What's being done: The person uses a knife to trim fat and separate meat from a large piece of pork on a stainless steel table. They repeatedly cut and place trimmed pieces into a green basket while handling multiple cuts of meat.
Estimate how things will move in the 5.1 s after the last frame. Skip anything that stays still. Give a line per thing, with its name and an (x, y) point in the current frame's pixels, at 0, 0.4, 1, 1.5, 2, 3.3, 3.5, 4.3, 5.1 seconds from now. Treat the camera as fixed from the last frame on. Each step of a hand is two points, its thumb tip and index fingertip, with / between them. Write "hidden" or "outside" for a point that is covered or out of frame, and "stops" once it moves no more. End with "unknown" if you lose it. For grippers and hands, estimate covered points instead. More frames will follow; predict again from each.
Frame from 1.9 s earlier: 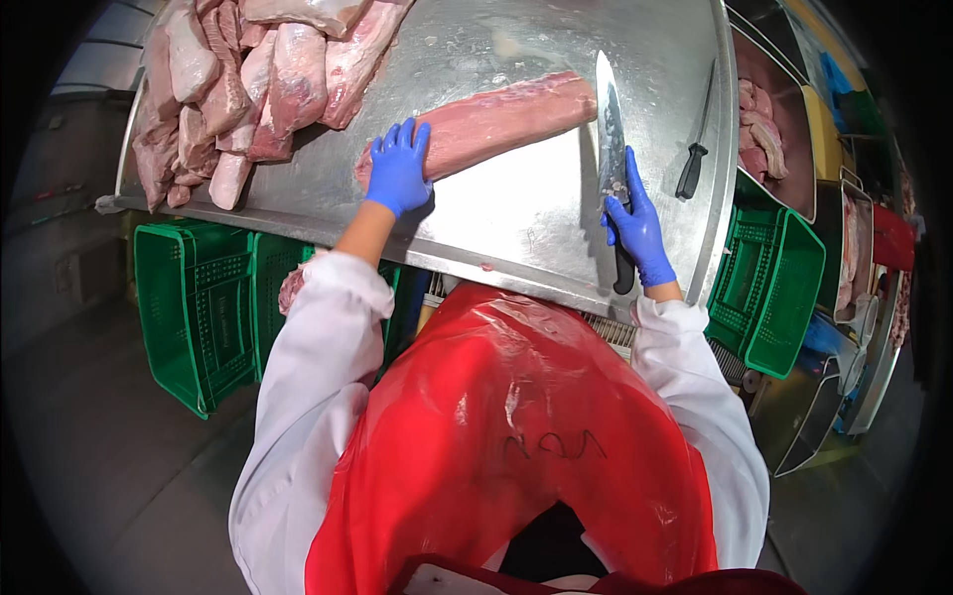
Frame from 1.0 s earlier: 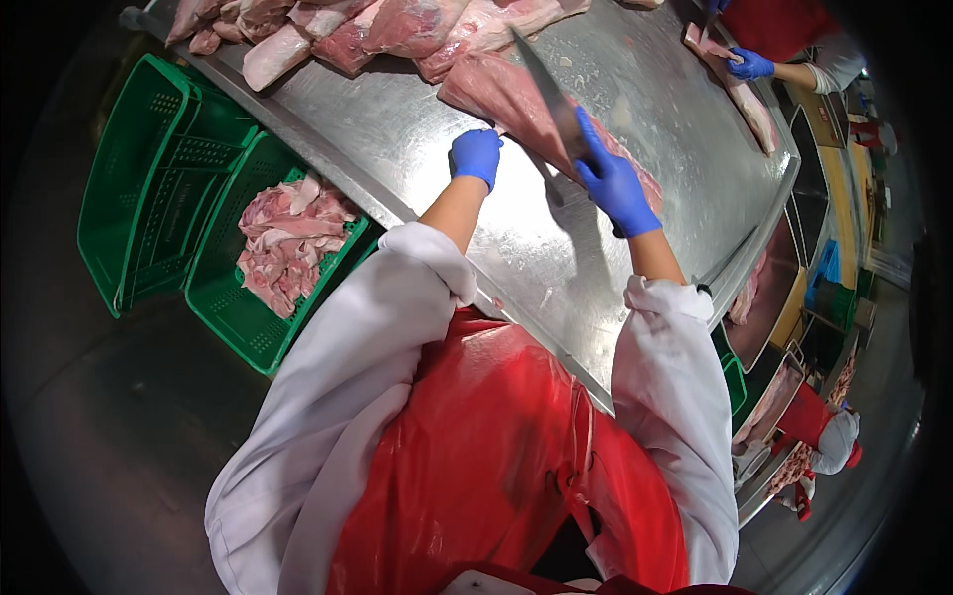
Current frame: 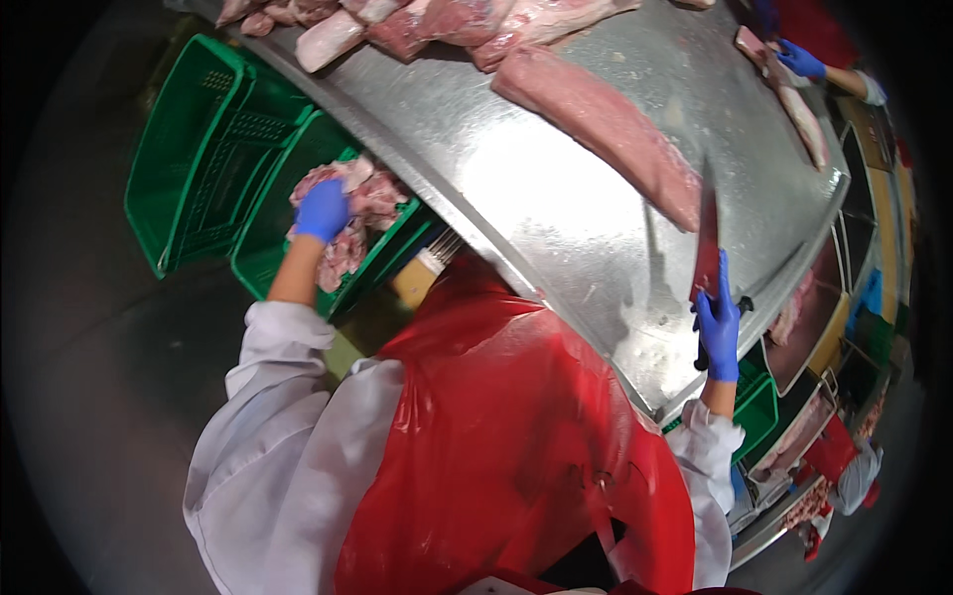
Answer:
large black-handled knife: (707, 265) (741, 312) (687, 391) (708, 350) (696, 293) (662, 305) (699, 263) (707, 361) (670, 267)
long pork loin: (610, 126) (619, 126) (590, 168) (635, 212) (628, 226) (611, 212) (615, 213) (615, 216) (629, 224)
left hand: (353, 184)/(349, 176) (604, 126)/(620, 101) (550, 202)/(535, 165) (615, 220)/(644, 185) (606, 238)/(608, 193) (607, 236)/(598, 188) (612, 239)/(605, 193) (680, 268)/(677, 248) (682, 216)/(661, 215)
right hand: (700, 296)/(720, 254) (717, 336)/(757, 315) (671, 395)/(706, 389) (683, 361)/(720, 353) (679, 315)/(711, 296) (647, 324)/(678, 299) (689, 272)/(719, 252) (688, 373)/(721, 361) (663, 283)/(686, 248)

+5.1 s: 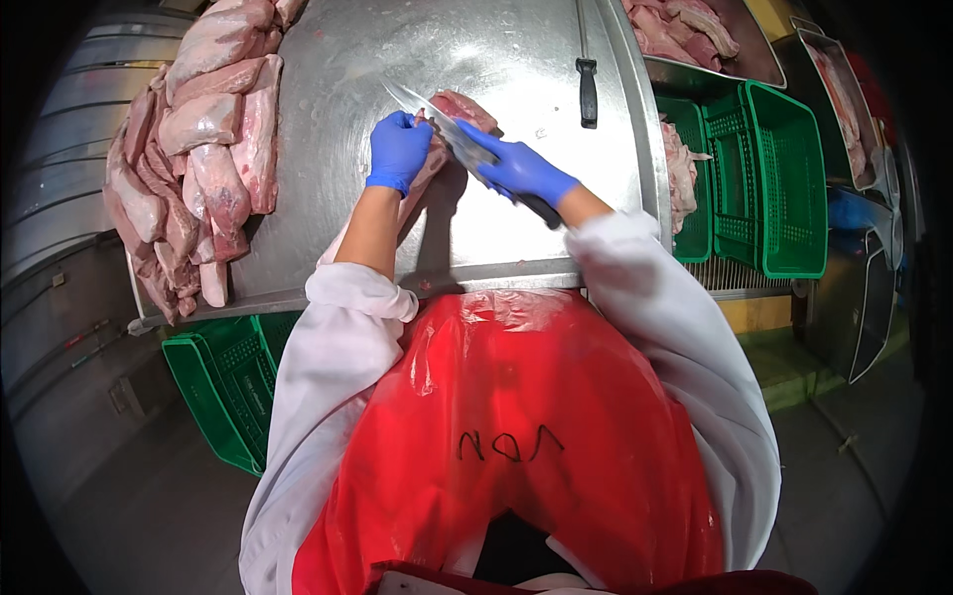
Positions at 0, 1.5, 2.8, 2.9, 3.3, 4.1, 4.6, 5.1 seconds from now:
large black-handled knife: (469, 152) (506, 152) (444, 169) (446, 192) (437, 184) (536, 179) (411, 156) (407, 205)
long pork loin: (417, 171) (341, 210) (415, 170) (415, 171) (411, 168) (402, 177) (387, 170) (387, 170)
short flap of pork fat: (421, 116) (190, 210) hidden hidden hidden hidden hidden hidden
left hand: (426, 117)/(418, 137) (158, 237)/(166, 205) (374, 245)/(350, 209) (376, 244)/(352, 211) (377, 246)/(354, 212) (412, 197)/(379, 175) (373, 165)/(369, 175) (364, 165)/(363, 173)
right hand: (482, 167)/(461, 125) (513, 177)/(511, 127) (448, 192)/(448, 143) (452, 219)/(454, 170) (443, 213)/(443, 164) (543, 221)/(547, 157) (413, 174)/(405, 127) (408, 217)/(393, 172)

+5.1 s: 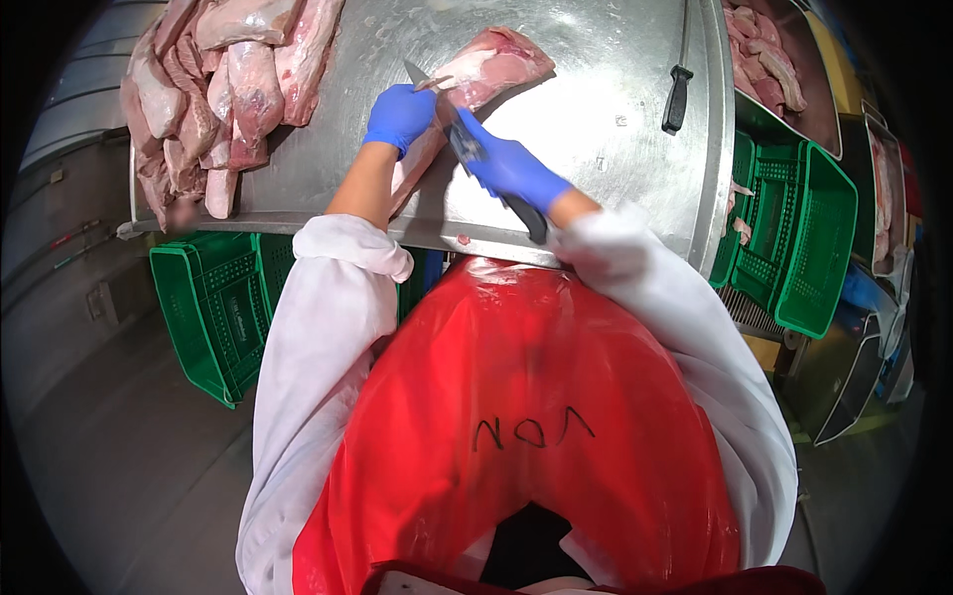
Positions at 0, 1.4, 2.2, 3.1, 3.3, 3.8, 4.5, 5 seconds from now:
large black-handled knife: (469, 149) (448, 211) (409, 198) (373, 230) (335, 208) (456, 83) (538, 93) (517, 102)
wide strip of pork fat: (432, 85) (387, 117) (330, 149) (233, 183) (189, 168) hidden hidden hidden
left hand: (431, 95)/(424, 104) (367, 93)/(377, 92) (303, 112)/(322, 132) (170, 178)/(176, 184) (133, 182)/(140, 188) (885, 321)/(855, 278) (400, 159)/(379, 120) (399, 158)/(383, 120)
right hand: (469, 162)/(463, 110) (448, 223)/(439, 174) (398, 196)/(385, 153) (371, 233)/(356, 189) (337, 233)/(320, 194) (473, 153)/(474, 109) (540, 111)/(541, 63) (520, 126)/(527, 77)

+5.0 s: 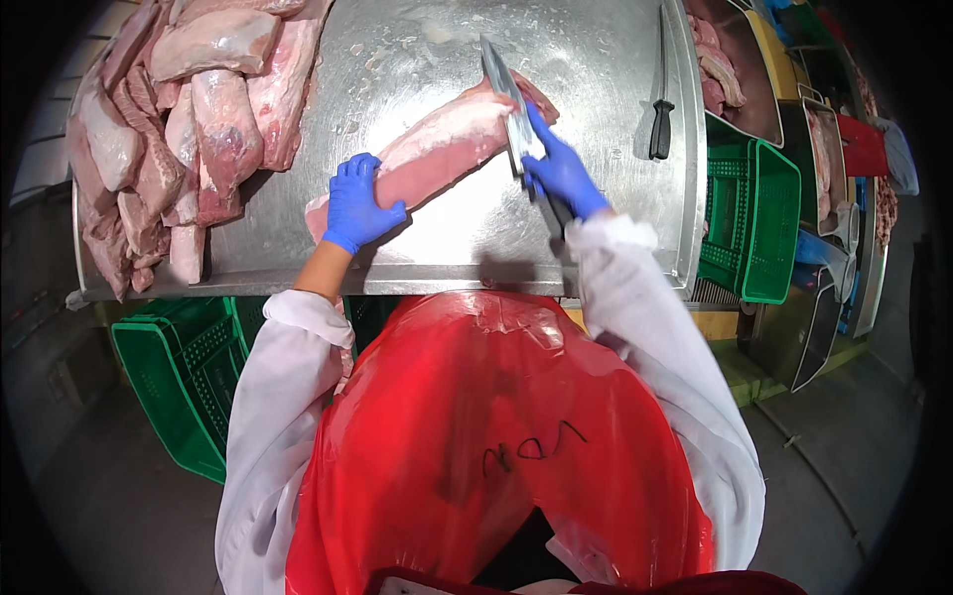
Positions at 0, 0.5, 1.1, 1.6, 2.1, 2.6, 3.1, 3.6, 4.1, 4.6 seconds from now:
large black-handled knife: (523, 141) (563, 245) (546, 112) (523, 170) (500, 165) (489, 189) (467, 206) (426, 206) (424, 272) (366, 297)
long strip of pork fat: hidden hidden hidden (457, 93) (466, 92) (441, 104) (425, 110) (377, 131) (257, 193) (179, 336)
left hand: (399, 203)/(379, 163) (438, 198)/(408, 164) (497, 106)/(471, 97) (463, 96)/(450, 99) (472, 85)/(461, 90) (450, 67)/(443, 77) (439, 61)/(434, 64) (371, 61)/(369, 62) (196, 125)/(192, 123) unknown
right hand: (527, 165)/(530, 115) (577, 261)/(583, 213) (537, 124)/(561, 82) (524, 186)/(512, 140) (502, 178)/(492, 125) (493, 207)/(485, 152) (473, 221)/(463, 169) (441, 227)/(426, 176) (427, 283)/(410, 235) (374, 309)/(342, 271)

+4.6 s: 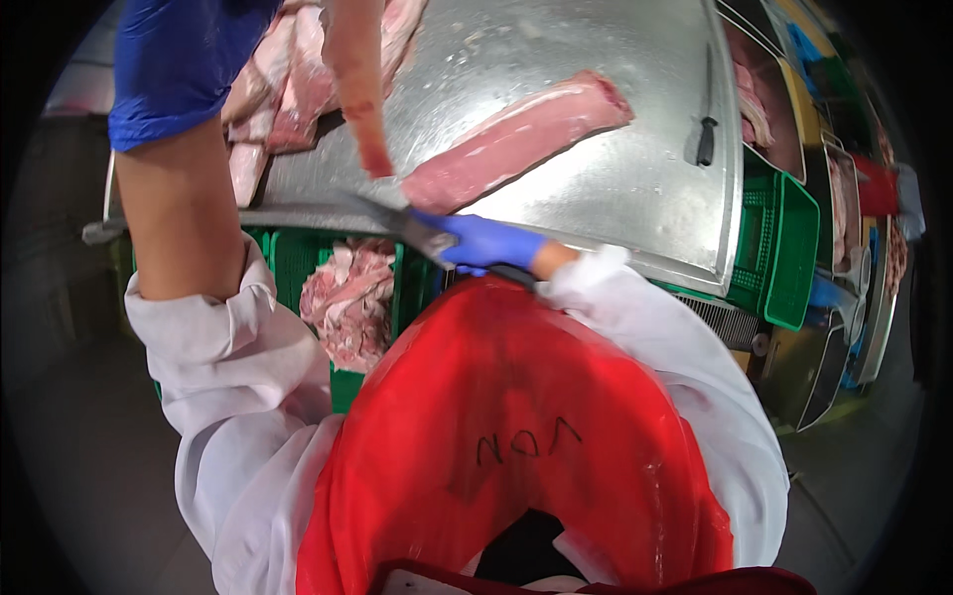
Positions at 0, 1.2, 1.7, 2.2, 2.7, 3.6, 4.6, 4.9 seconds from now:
large black-handled knife: (433, 238) (623, 132) (666, 136) (580, 121) (571, 142) (556, 178) (427, 223) (538, 153)
long pork loin: (518, 140) (515, 141) (550, 141) (522, 143) stops
long strip of pork fat and meat: hidden hidden hidden hidden (548, 80) (530, 79) (269, 130) (290, 319)
right hand: (441, 249)/(413, 210) (624, 139)/(613, 101) (658, 160)/(669, 119) (577, 124)/(578, 90) (572, 149)/(574, 111) (564, 191)/(554, 149) (459, 239)/(418, 211) (543, 167)/(530, 122)

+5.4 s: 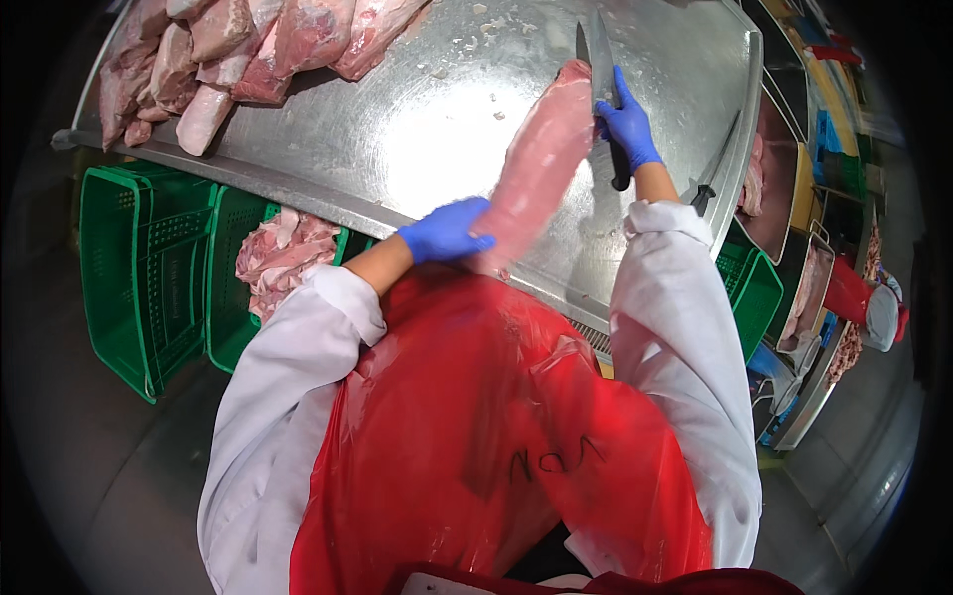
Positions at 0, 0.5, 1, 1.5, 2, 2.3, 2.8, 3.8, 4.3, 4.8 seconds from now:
large black-handled knife: (606, 97) (570, 95) (607, 179) (656, 227) (566, 150) (557, 135) (573, 234) (595, 319) (586, 296) (652, 299)
long pork loin: (539, 167) (583, 192) stops
thin strip of pork trimming: hidden hidden hidden hidden hidden (540, 122) (542, 123) (487, 166) (452, 161) (238, 308)
left hand: (490, 235)/(485, 208) (449, 153)/(447, 145) (435, 117)/(431, 112) (541, 118)/(523, 120) (537, 130)/(533, 139) (541, 122)/(537, 136) (550, 130)/(545, 129) (470, 157)/(471, 161) (420, 148)/(423, 150) (237, 297)/(224, 289)
right hand: (596, 105)/(615, 70) (594, 106)/(566, 67) (612, 183)/(604, 128) (642, 255)/(666, 202) (579, 181)/(574, 131) (572, 170)/(565, 122) (582, 254)/(581, 203) (610, 344)/(612, 298) (600, 319)/(598, 275) (639, 323)/(675, 291)

